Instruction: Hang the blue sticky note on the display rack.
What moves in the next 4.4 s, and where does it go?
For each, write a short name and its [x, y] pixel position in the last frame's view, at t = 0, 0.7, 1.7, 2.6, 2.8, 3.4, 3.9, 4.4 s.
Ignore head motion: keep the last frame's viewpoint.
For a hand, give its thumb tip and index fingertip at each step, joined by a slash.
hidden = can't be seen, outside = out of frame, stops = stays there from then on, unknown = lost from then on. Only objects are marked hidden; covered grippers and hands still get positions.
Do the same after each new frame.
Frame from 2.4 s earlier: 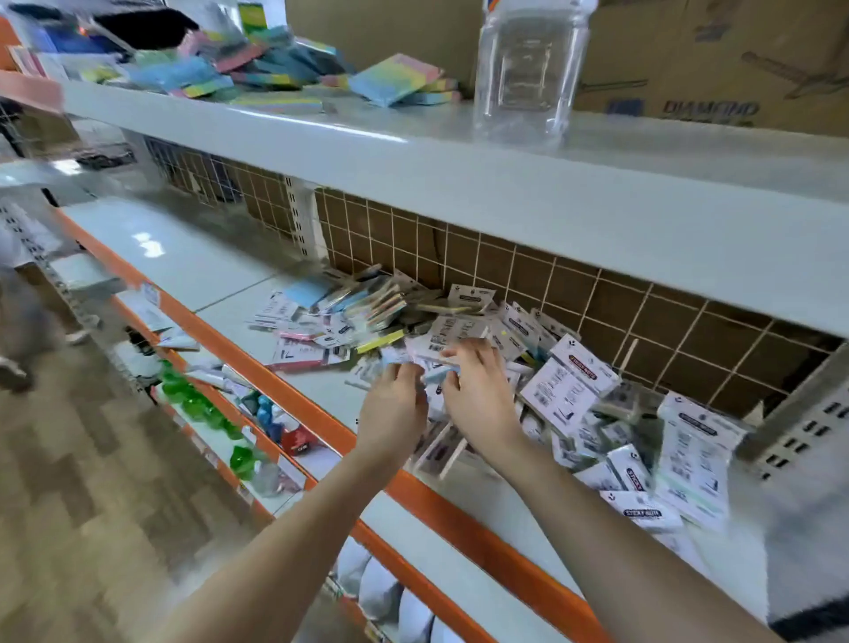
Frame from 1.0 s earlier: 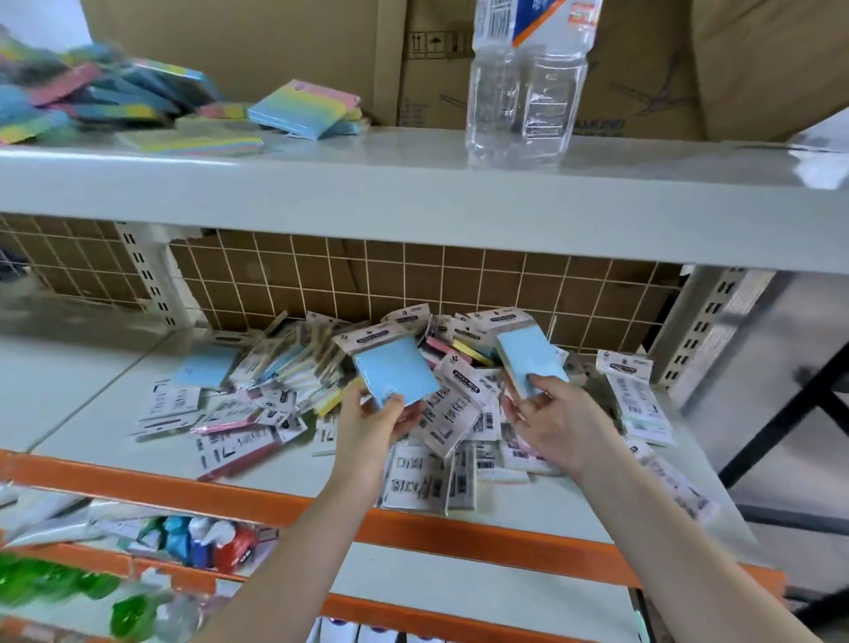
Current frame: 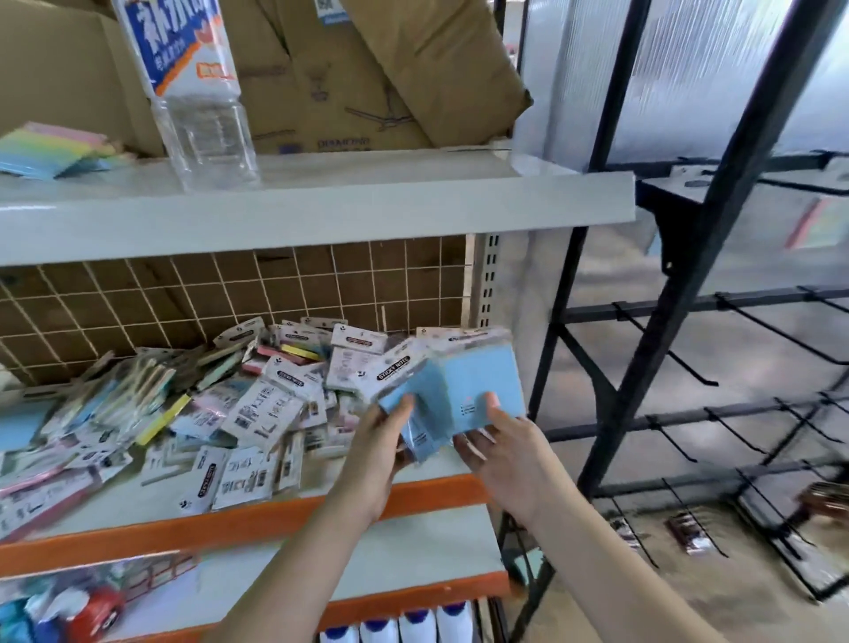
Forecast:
blue sticky note pack: [415, 404] [730, 453] outside [840, 232] [821, 230] hidden hidden hidden
blue sticky note pack: [478, 381] [746, 451] outside outside [834, 226] [702, 217] stops
left hand: [412, 394]/[418, 388] [776, 466]/[747, 444] outside [848, 184]/[835, 187] [840, 182]/[812, 179] [690, 212]/[653, 206] [649, 285]/[625, 291] [704, 335]/[686, 321]
right hand: [475, 398]/[468, 400] [772, 461]/[764, 439] outside [847, 202]/outside [819, 197]/[827, 185] [709, 221]/[715, 202] [682, 275]/[669, 278] [719, 316]/[698, 317]

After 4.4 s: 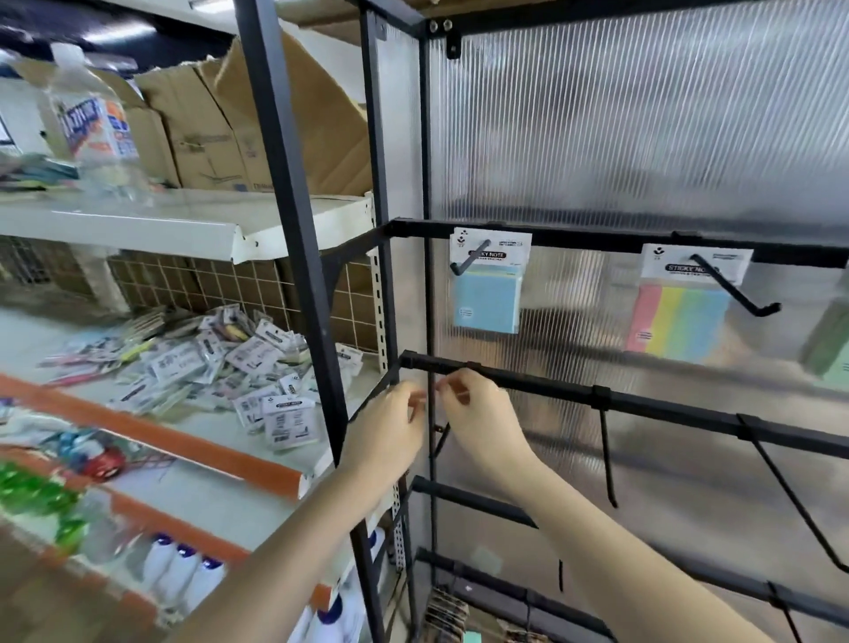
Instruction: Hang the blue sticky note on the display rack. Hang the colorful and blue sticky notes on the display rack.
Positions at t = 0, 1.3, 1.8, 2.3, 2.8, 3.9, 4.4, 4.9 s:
rainbow sticky note pack: hidden hidden hidden hidden hidden [77, 333] [115, 334] [156, 363]
blue sticky note pack: hidden hidden hidden hidden hidden [130, 318] [169, 316] [191, 357]
left hand: [420, 399]/[425, 383] [82, 432]/[105, 427] [90, 411]/[109, 407] [82, 372]/[91, 363] [83, 352]/[87, 342] [66, 332]/[65, 335] [109, 332]/[108, 327] [163, 351]/[167, 357]
right hand: [442, 385]/[436, 382] [154, 411]/[159, 416] [143, 386]/[151, 387] [113, 352]/[116, 346] [115, 329]/[119, 318] [133, 321]/[137, 313] [171, 311]/[183, 313] [189, 367]/[204, 362]

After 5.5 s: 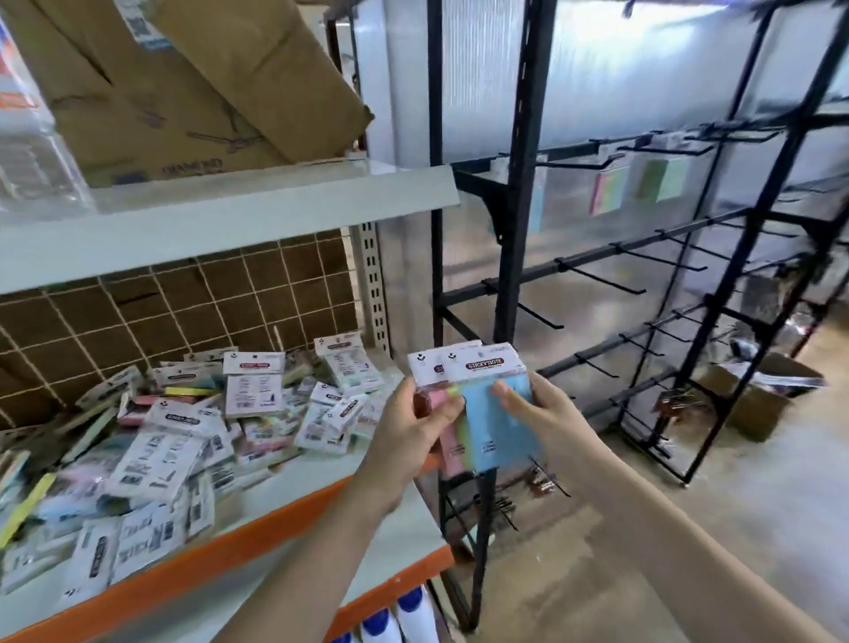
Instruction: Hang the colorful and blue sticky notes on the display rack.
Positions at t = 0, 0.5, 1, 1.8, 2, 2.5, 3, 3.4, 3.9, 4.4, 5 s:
rainbow sticky note pack: [446, 418] [587, 364] [631, 296] [602, 245] [600, 243] [593, 240] [571, 248] [530, 257] [569, 249] [698, 191] [667, 197]
blue sticky note pack: [495, 408] [658, 365] [709, 253] [637, 173] [632, 173] [629, 177] [609, 189] [535, 188] [538, 196] stops
left hand: [461, 387]/[450, 383] [582, 311]/[588, 333] [654, 231]/[632, 250] [620, 168]/[607, 188] [618, 163]/[606, 190] [613, 160]/[600, 187] [584, 175]/[578, 194] [526, 198]/[521, 199] [569, 193]/[564, 191] [727, 136]/[717, 139] [690, 151]/[677, 158]
right hand: [494, 385]/[485, 379] [660, 349]/[647, 344] [708, 239]/[714, 238] [628, 157]/[618, 174] [616, 158]/[615, 173] [622, 153]/[607, 170] [604, 162]/[596, 180] [543, 194]/[551, 176] [589, 199]/[579, 211] [747, 147]/[727, 160] [694, 153]/[691, 156]

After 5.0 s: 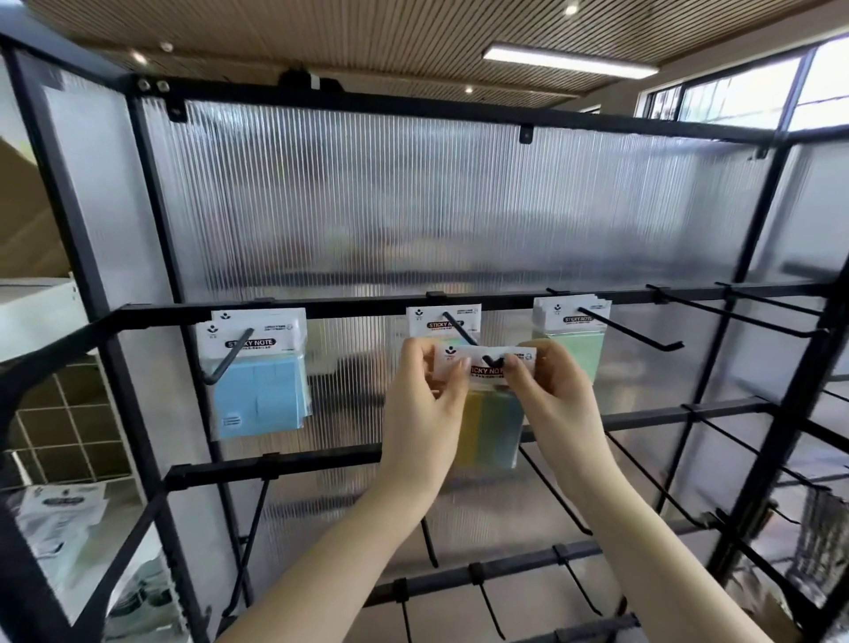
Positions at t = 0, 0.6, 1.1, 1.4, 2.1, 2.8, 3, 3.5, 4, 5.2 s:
rainbow sticky note pack: [487, 408] [445, 356] stops
left hand: [473, 357]/[454, 363] [414, 358]/[402, 364] [386, 461]/[389, 478] [318, 534]/[326, 529] outside outside outside outside outside outside
right hand: [502, 355]/[504, 358] [471, 350]/[490, 344] [465, 445]/[465, 454] [378, 479]/[371, 482] outside outside outside outside outside outside

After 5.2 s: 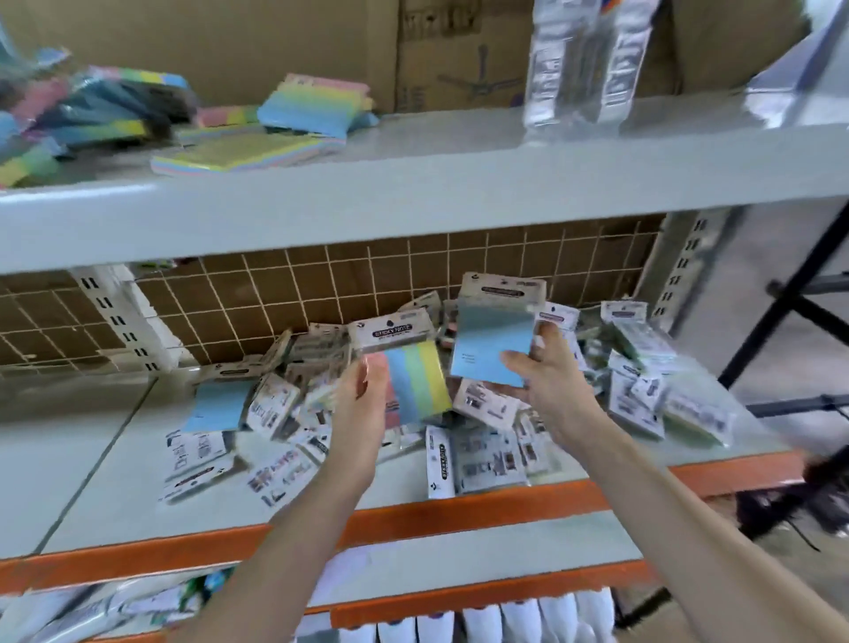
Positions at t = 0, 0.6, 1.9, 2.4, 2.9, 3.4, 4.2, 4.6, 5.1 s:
pink, blue and yellow striped sticky note pack: [405, 373] [804, 421] outside outside outside outside outside stops
blue sticky note pack: [495, 333] outside outside outside outside outside outside outside outside
left hand: [380, 350]/[397, 355] [789, 404]/[817, 411] outside outside outside outside outside outside outside
right hand: [500, 351]/[509, 330] outside outside outside outside outside outside outside outside

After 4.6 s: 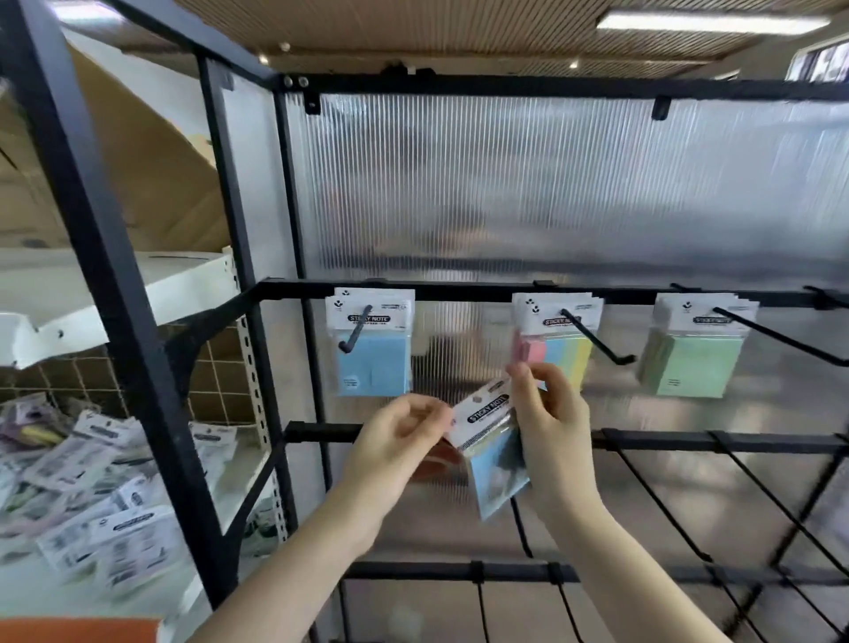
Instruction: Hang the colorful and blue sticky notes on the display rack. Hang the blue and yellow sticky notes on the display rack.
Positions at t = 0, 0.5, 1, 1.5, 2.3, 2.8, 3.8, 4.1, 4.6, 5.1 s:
blue sticky note pack: [492, 448] [324, 423] [333, 388] [371, 346] [375, 349] [375, 349] hidden hidden hidden hidden
left hand: [454, 410]/[454, 416] [302, 348]/[307, 337] [319, 337]/[309, 326] [348, 357]/[339, 334] [330, 424]/[341, 403] [198, 554]/[216, 532] outside outside outside outside
right hand: [515, 366]/[501, 381] [373, 349]/[375, 329] [372, 333]/[380, 320] [390, 357]/[407, 344] [398, 436]/[400, 438] [235, 521]/[235, 526] outside outside outside outside

